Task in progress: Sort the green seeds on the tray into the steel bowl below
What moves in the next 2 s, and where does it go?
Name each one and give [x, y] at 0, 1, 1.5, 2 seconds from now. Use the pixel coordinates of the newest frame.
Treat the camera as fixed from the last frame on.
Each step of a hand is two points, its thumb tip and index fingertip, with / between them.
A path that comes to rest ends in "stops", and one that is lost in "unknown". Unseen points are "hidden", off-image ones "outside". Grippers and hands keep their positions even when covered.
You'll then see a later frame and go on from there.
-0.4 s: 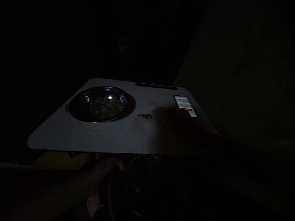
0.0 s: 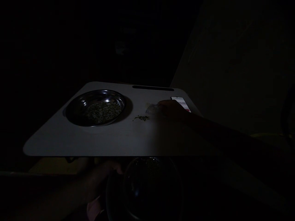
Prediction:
clear plastic protractor: [153, 110] [157, 115] stops
right hand: [160, 107]/[159, 109] [167, 113]/[163, 113] stops

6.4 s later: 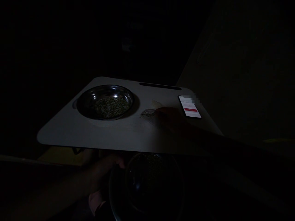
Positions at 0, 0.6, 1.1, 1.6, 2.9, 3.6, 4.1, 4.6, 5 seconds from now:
clear plastic protractor: [149, 115] [142, 128] [152, 124] [158, 115] [161, 116] [159, 114] [158, 115] stops
right hand: [157, 115]/[153, 115] [147, 122]/[141, 122] [162, 121]/[156, 121] [166, 115]/[163, 115] [168, 116]/[164, 116] [168, 114]/[164, 116] [166, 115]/[162, 116] [165, 115]/[160, 115] [163, 114]/[159, 114]

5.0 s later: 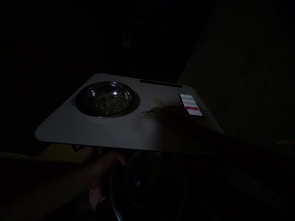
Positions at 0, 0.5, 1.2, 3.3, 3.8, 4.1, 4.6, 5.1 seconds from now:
clear plastic protractor: [156, 113] [155, 112] [154, 111] [145, 113] [139, 134] [147, 144] [162, 114] [160, 111]
right hand: [164, 112]/[159, 112] [162, 111]/[157, 112] [162, 110]/[158, 111] [154, 110]/[150, 113] [148, 127]/[140, 128] [155, 141]/[146, 141] [171, 114]/[166, 113] [170, 112]/[165, 110]

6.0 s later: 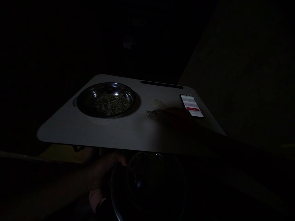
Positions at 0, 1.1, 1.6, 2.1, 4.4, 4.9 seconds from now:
clear plastic protractor: [157, 115] [156, 112] [156, 110] [154, 112] [152, 118] [148, 125]
right hand: [165, 114]/[160, 113] [165, 111]/[160, 111] [165, 109]/[160, 108] [164, 111]/[159, 110] [161, 115]/[155, 113] [158, 122]/[152, 122]

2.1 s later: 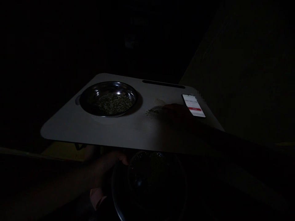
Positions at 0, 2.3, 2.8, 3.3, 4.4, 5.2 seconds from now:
clear plastic protractor: [156, 112] [153, 117] [150, 124] [153, 125] hidden hidden
right hand: [166, 110]/[160, 109] [163, 114]/[157, 112] [160, 121]/[153, 121] [163, 126]/[158, 125] [180, 121]/[177, 126] [181, 119]/[178, 123]

